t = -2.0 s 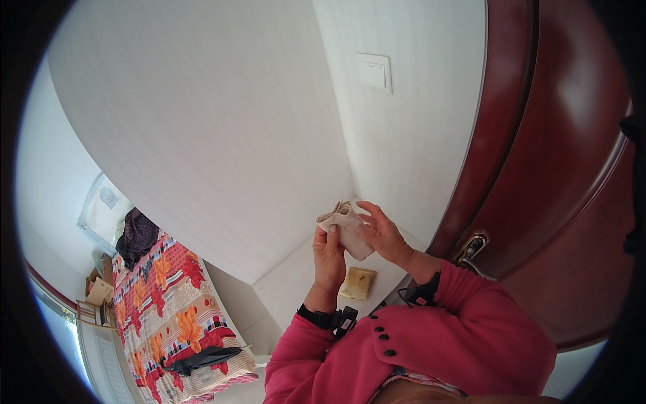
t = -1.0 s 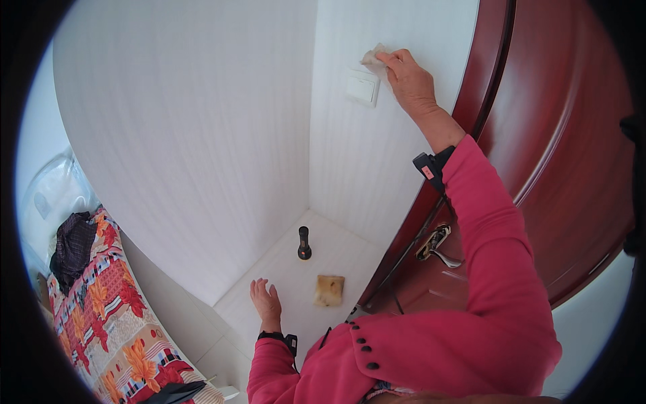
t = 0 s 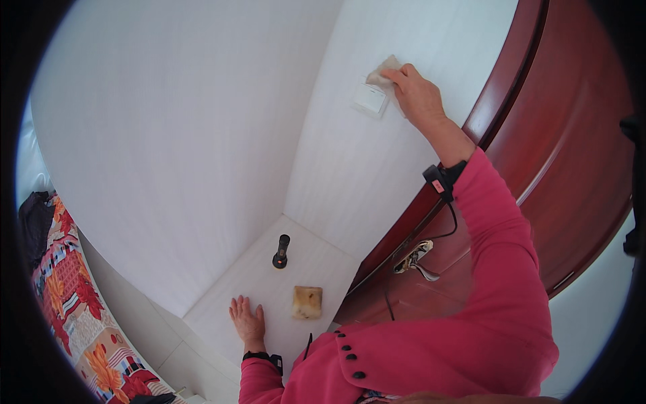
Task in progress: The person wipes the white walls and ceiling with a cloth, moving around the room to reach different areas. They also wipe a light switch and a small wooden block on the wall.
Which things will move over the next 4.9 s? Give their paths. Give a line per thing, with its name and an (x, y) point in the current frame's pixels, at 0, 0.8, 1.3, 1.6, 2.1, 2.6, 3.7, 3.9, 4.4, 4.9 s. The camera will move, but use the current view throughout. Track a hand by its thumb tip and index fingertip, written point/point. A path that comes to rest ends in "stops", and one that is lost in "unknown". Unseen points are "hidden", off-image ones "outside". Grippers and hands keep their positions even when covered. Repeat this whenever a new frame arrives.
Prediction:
beige cleaning cloth: (384, 71) (370, 64) (412, 115) (407, 165) (361, 198) (331, 98) (346, 119) (326, 129) (333, 116) (360, 87)
left hand: (258, 308)/(246, 299) (252, 309)/(246, 302) (248, 309)/(241, 301) (274, 272)/(264, 257) (355, 198)/(346, 179) (323, 107)/(318, 87) (339, 143)/(350, 125) (327, 143)/(330, 121) (329, 129)/(329, 104) (358, 112)/(366, 94)
right hand: (398, 87)/(387, 79) (388, 79)/(372, 73) (424, 122)/(413, 118) (415, 159)/(406, 151) (385, 190)/(384, 172) (426, 116)/(425, 105) (430, 116)/(431, 111) stops

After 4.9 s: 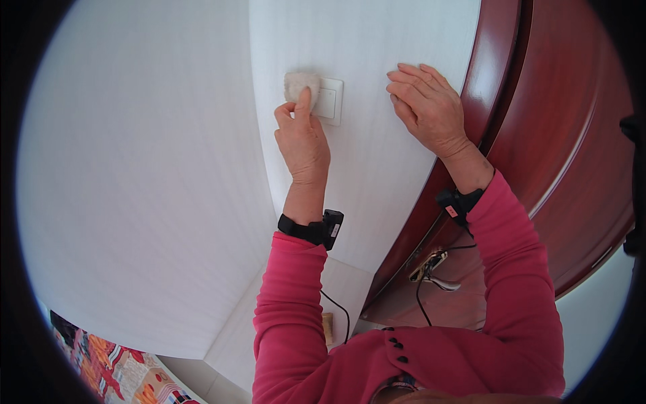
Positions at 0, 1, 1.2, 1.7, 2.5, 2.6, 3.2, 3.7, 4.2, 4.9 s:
beige cleaning cloth: (301, 87) (318, 110) (293, 90) (301, 79) (302, 80) (302, 80) (302, 80) (303, 81) (287, 96) (408, 157)
left hand: (309, 118)/(311, 93) (318, 144)/(327, 124) (290, 108)/(288, 88) (322, 95)/(298, 71) (323, 92)/(297, 70) (322, 91)/(297, 71) (324, 92)/(297, 71) (322, 92)/(295, 73) (276, 92)/(277, 79) (399, 167)/(406, 155)

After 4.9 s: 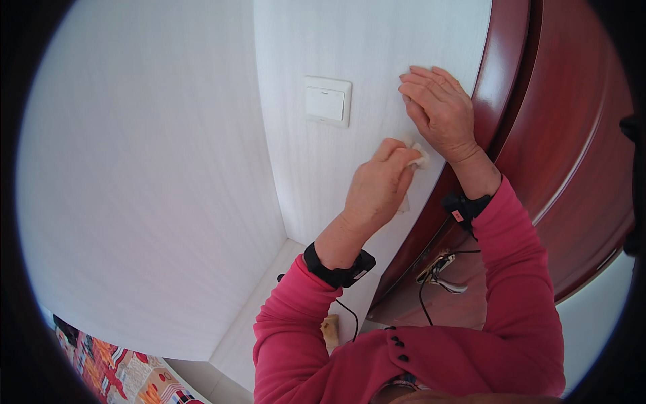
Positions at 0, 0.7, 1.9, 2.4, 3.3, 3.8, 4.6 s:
beige cleaning cloth: (415, 160) (389, 136) (395, 171) (302, 122) (311, 82) (335, 164) (365, 133)
left hand: (406, 170)/(413, 158) (397, 153)/(399, 147) (391, 182)/(393, 171) (296, 122)/(294, 114) (303, 90)/(309, 77) (327, 167)/(329, 155) (357, 138)/(357, 128)

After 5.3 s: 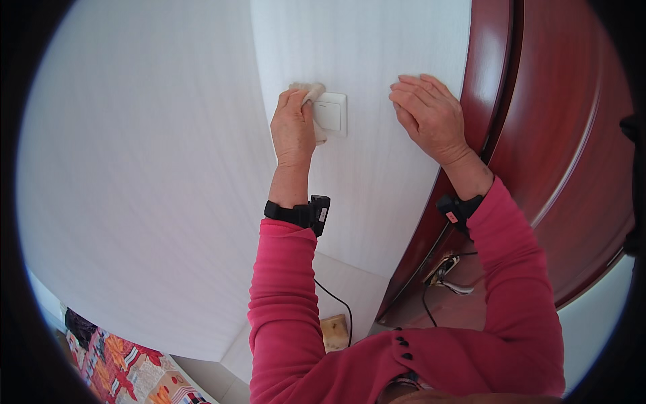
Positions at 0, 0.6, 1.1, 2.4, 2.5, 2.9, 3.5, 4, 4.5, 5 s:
beige cleaning cloth: (313, 98) (388, 165) (361, 100) (280, 83) (284, 100) (305, 166) (283, 170) (287, 190) (300, 230) (302, 224)
left hand: (307, 101)/(308, 91) (383, 174)/(385, 163) (356, 106)/(357, 94) (278, 99)/(282, 82) (284, 119)/(288, 102) (312, 184)/(310, 164) (291, 185)/(288, 169) (293, 201)/(283, 188) (305, 241)/(296, 234) (302, 224)/(296, 213)
right hand: (401, 99)/(399, 94) (402, 99)/(400, 93) (400, 99)/(400, 93) (402, 96)/(400, 92) (402, 94)/(400, 90) (405, 93)/(401, 87) (405, 91)/(399, 88) (405, 90)/(398, 86) (406, 77)/(402, 70) (408, 99)/(408, 96)

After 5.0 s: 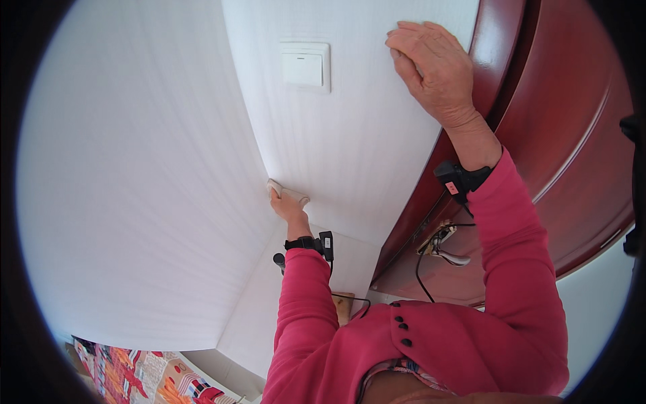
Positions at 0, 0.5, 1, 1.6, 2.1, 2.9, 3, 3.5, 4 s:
beige cleaning cloth: (285, 192) (363, 42) (387, 123) (342, 219) (358, 237) (379, 58) (370, 74) (318, 207) (363, 99)
left hand: (284, 192)/(277, 181) (362, 78)/(364, 44) (375, 151)/(392, 128) (339, 226)/(332, 212) (357, 238)/(351, 234) (365, 94)/(371, 68) (356, 104)/(359, 79) (313, 205)/(308, 198) (361, 117)/(359, 100)
right hand: (401, 46)/(401, 42) (414, 40)/(413, 18) (432, 25)/(417, 9) (433, 31)/(410, 23) (433, 28)/(411, 23) (417, 36)/(408, 33) (418, 36)/(409, 35) (418, 41)/(414, 39) (378, 97)/(378, 75)

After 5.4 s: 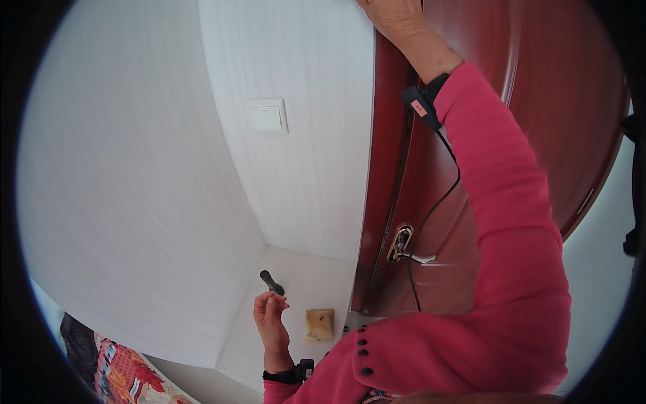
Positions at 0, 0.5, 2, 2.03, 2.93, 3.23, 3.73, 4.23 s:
beige cleaning cloth: hidden (354, 127) (344, 146) (344, 150) (350, 265) (337, 266) (347, 5) (309, 151)
left hand: (270, 298)/(272, 295) (258, 314)/(259, 310) (262, 330)/(265, 326) (262, 331)/(264, 327) (262, 333)/(264, 330) (263, 334)/(265, 330) (262, 325)/(264, 322) (263, 333)/(264, 329)
right hand: outside (368, 137)/(361, 127) (358, 149)/(352, 138) (357, 158)/(351, 148) (356, 267)/(355, 267) (339, 269)/(334, 266) (371, 23)/(358, 6) (322, 159)/(315, 157)

